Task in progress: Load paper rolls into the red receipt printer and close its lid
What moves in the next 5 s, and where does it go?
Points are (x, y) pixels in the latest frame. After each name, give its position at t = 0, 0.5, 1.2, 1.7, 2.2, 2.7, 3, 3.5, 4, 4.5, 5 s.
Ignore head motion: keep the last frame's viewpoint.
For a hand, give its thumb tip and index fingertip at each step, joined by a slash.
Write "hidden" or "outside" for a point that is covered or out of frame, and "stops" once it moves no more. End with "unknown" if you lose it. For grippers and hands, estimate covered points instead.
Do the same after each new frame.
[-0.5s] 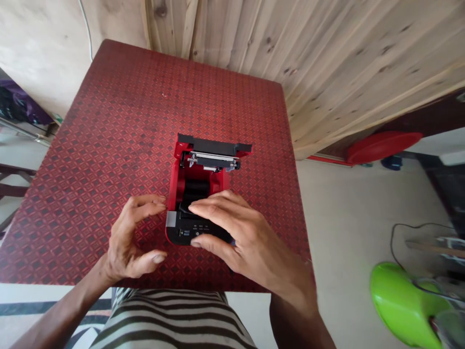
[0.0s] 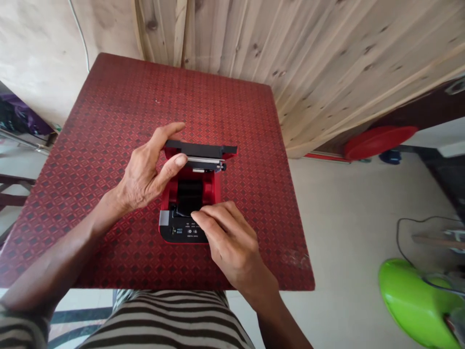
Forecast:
black paper roll with white end: (190, 192) (190, 192) (190, 192) (190, 192) (190, 192) (190, 192) (190, 192) (185, 189) (187, 194) (230, 178) (228, 176)
left hand: (184, 157)/(184, 128) (185, 251)/(190, 198) (186, 245)/(184, 200) (176, 238)/(167, 219) (176, 240)/(163, 221) (177, 238)/(163, 218) (177, 239)/(163, 217) (177, 237)/(165, 216) stops
right hand: (205, 220)/(190, 218) (205, 227)/(190, 226) (229, 215)/(222, 202) (221, 178)/(217, 162) (219, 181)/(205, 173) (220, 181)/(206, 173) (221, 181)/(208, 172) (191, 189)/(183, 189) (189, 198)/(184, 195) (225, 181)/(229, 173) (242, 216)/(239, 204)

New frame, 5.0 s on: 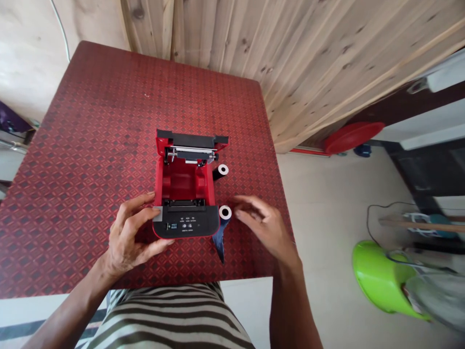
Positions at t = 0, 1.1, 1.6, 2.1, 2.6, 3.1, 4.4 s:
black paper roll with white end: (224, 215) (180, 187) (179, 185) (180, 187) (179, 188) (179, 189) hidden
left hand: (171, 233)/(158, 209) (170, 237)/(158, 211) (169, 237)/(159, 211) (169, 238)/(159, 212) (170, 239)/(158, 212) (150, 224)/(147, 196) (180, 255)/(185, 193)
right hand: (234, 209)/(231, 198) (188, 189)/(178, 191) (191, 186)/(181, 184) (189, 185)/(184, 188) (183, 185)/(174, 187) (181, 206)/(178, 210) (197, 226)/(182, 215)

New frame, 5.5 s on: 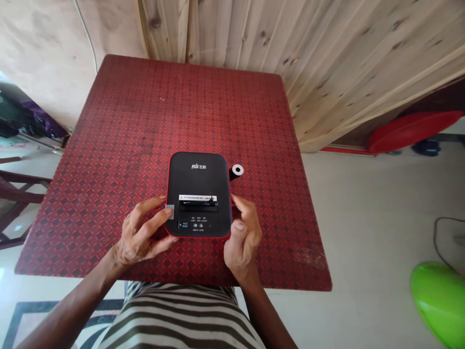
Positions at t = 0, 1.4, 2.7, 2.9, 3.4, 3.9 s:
black paper roll with white end: hidden (196, 183) (190, 183) (190, 182) (277, 193) (235, 208)
right hand: (239, 224)/(229, 197) (246, 218)/(239, 192) (195, 184)/(190, 182) (191, 184)/(187, 180) (270, 197)/(282, 188) (233, 213)/(237, 205)

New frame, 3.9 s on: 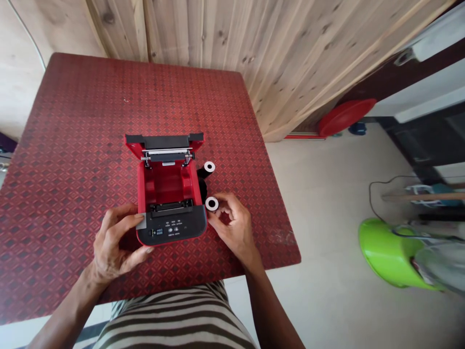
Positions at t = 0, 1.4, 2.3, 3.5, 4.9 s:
black paper roll with white end: (207, 170) (196, 225) (160, 192) (154, 192) hidden
left hand: (150, 239)/(140, 215) (150, 243)/(142, 214) (150, 245)/(146, 216) (150, 247)/(143, 216) (163, 241)/(164, 202)
right hand: (210, 209)/(212, 202) (203, 244)/(198, 211) (175, 190)/(166, 197) (161, 234)/(151, 222) (172, 236)/(164, 226)

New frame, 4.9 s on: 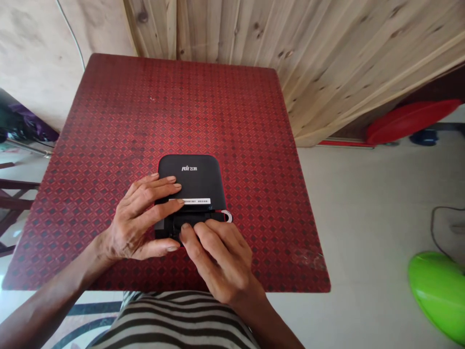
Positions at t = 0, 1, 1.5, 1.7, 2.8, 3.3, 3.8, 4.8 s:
black paper roll with white end: hidden hidden hidden hidden (181, 189) (183, 188) (252, 175) (225, 174)
left hand: (179, 245)/(183, 205) (176, 261)/(169, 212) (168, 244)/(160, 224) (166, 245)/(161, 223) (168, 243)/(162, 220) (168, 245)/(160, 221) (168, 242)/(159, 219) (170, 241)/(160, 215)
right hand: (188, 241)/(181, 229) (214, 243)/(213, 227) (214, 255)/(208, 236) (214, 254)/(206, 237) (213, 208)/(206, 200) (186, 184)/(184, 185) (237, 183)/(246, 162) (225, 227)/(221, 209)

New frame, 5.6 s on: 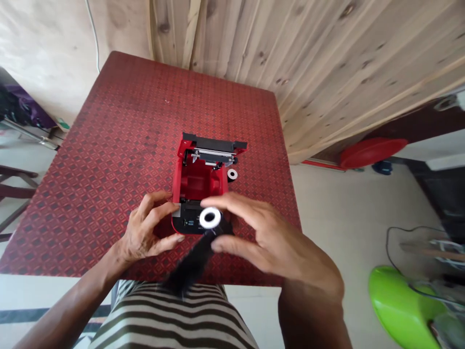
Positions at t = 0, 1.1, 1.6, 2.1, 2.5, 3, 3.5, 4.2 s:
red receipt printer with black lid: (203, 185) (203, 185) (203, 185) (206, 186) (211, 190) stops
black paper roll with white end: (210, 221) (198, 188) (196, 186) (202, 187) stops
left hand: (182, 233)/(178, 204) (184, 233)/(179, 206) (182, 236)/(177, 207) (210, 168)/(204, 115) (202, 229)/(206, 184) (201, 246)/(205, 198) (188, 232)/(189, 205) (185, 231)/(178, 211)
right hand: (212, 245)/(202, 211) (201, 185)/(198, 191) (194, 209)/(187, 203) (209, 214)/(197, 209) (212, 218)/(205, 214) (214, 218)/(204, 213) (236, 222)/(248, 204) (233, 226)/(236, 209)

